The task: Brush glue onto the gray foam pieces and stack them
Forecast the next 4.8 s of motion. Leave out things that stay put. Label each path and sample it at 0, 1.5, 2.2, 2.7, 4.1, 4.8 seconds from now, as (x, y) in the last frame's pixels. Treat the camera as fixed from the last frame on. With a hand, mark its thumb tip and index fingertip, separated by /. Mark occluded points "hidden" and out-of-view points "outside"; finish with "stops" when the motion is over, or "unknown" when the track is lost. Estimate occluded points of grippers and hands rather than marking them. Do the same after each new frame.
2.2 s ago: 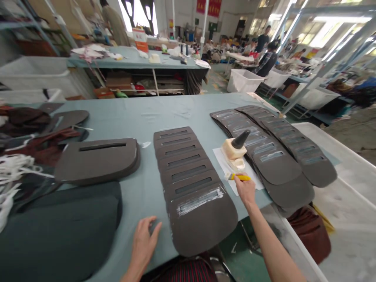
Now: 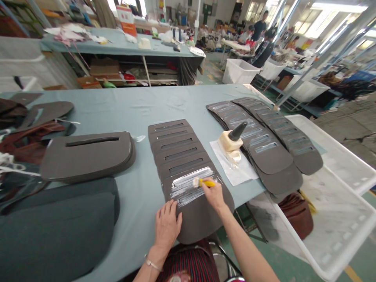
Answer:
yellow-handled glue brush: (204, 183) (186, 181) (223, 177) (188, 201) (231, 185) (196, 188)
left hand: (178, 213)/(178, 203) (172, 205)/(172, 196) (172, 204)/(172, 196) (176, 224)/(176, 212) (165, 221)/(168, 211) (170, 206)/(172, 201)
right hand: (203, 184)/(201, 184) (184, 183)/(181, 183) (218, 178)/(218, 179) (186, 205)/(183, 206) (226, 188)/(225, 184) (193, 190)/(191, 188)

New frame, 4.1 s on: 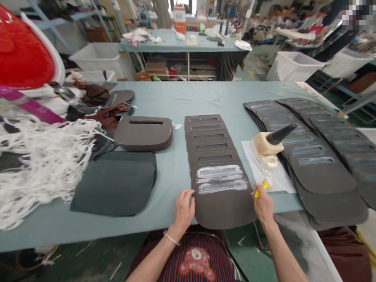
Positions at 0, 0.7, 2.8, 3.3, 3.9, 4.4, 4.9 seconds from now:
yellow-handled glue brush: (261, 189) (226, 179) (249, 155) (302, 173) (291, 169) (210, 152) (232, 147)
left hand: (192, 199)/(195, 192) (197, 188)/(200, 185) unknown
right hand: (255, 190)/(254, 187) (224, 180)/(221, 178) (250, 155)/(247, 155) (305, 171)/(300, 173) (289, 166)/(288, 167) (210, 151)/(209, 153) (231, 145)/(231, 147)

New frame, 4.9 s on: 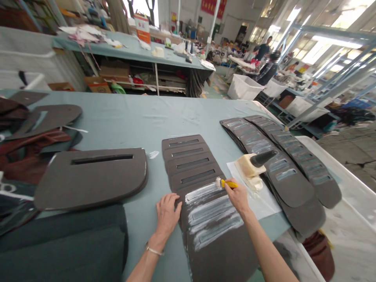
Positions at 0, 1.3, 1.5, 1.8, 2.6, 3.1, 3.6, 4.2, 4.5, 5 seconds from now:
yellow-handled glue brush: (227, 183) (221, 171) (213, 171) (195, 177) (221, 178) (203, 186) (234, 179) (235, 186) (205, 203) (221, 197)
left hand: (179, 202)/(180, 197) (179, 191)/(179, 186) (178, 192)/(178, 186) (177, 192)/(175, 184) (181, 202)/(185, 196) (182, 202)/(185, 196) (181, 201)/(184, 196) (185, 213)/(188, 206) (187, 221)/(190, 213) (190, 225)/(192, 217)
right hand: (226, 182)/(226, 182) (223, 169)/(221, 169) (212, 171)/(210, 171) (192, 178)/(190, 178) (219, 177)/(217, 178) (209, 185)/(205, 185) (233, 180)/(230, 180) (234, 186)/(232, 186) (212, 201)/(209, 200) (223, 199)/(219, 198)

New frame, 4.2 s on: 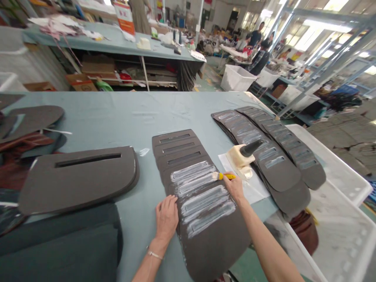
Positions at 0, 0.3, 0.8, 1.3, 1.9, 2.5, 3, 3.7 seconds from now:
yellow-handled glue brush: (223, 176) (193, 195) (209, 188) (225, 185) (193, 202) (208, 202) (197, 196) (227, 175)
left hand: (175, 205)/(178, 199) (177, 213)/(180, 205) (181, 216)/(183, 208) (182, 216)/(184, 208) (180, 216)/(183, 208) (186, 226)/(187, 217) (183, 209)/(183, 204) (177, 193)/(178, 189)
right hand: (222, 176)/(220, 176) (200, 192)/(197, 191) (210, 189)/(208, 188) (228, 184)/(226, 184) (200, 199)/(197, 198) (211, 203)/(207, 202) (204, 195)/(200, 194) (225, 175)/(222, 175)

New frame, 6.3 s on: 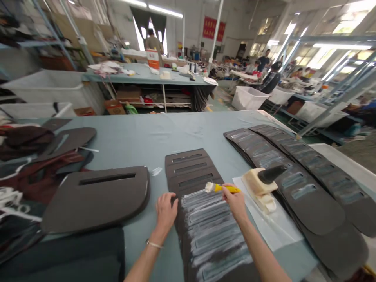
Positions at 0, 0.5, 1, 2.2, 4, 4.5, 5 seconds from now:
yellow-handled glue brush: (223, 188) (211, 175) (184, 182) (198, 178) (292, 210) (253, 196) (180, 165)
left hand: (176, 200)/(176, 196) (174, 195)/(175, 191) (173, 195)/(172, 189) (172, 194)/(172, 191) unknown
right hand: (224, 187)/(224, 187) (210, 175)/(209, 174) (186, 182)/(183, 182) (199, 179)/(196, 179) (295, 209)/(291, 210) (253, 195)/(253, 196) (181, 164)/(180, 165)

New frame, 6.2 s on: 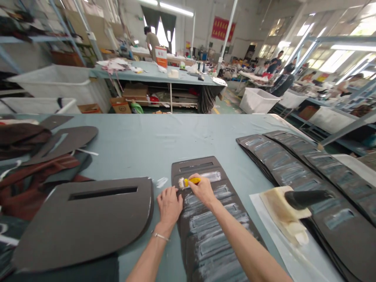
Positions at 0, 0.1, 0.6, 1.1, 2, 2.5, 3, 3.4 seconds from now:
yellow-handled glue brush: (190, 182) (199, 177) (193, 187) (228, 181) (238, 183) (213, 204) (242, 197) (244, 200)
left hand: (179, 195)/(180, 190) (180, 195)/(179, 190) (180, 196)/(180, 192) (178, 197)/(179, 191) (181, 211)/(183, 201) (184, 233)/(189, 223) (190, 232)/(191, 222) (191, 232)/(190, 222)
right hand: (196, 179)/(193, 179) (197, 177)/(195, 178) (196, 186)/(194, 187) (228, 182)/(224, 182) (238, 183)/(235, 182) (211, 208)/(207, 207) (242, 200)/(238, 199) (249, 200)/(245, 198)

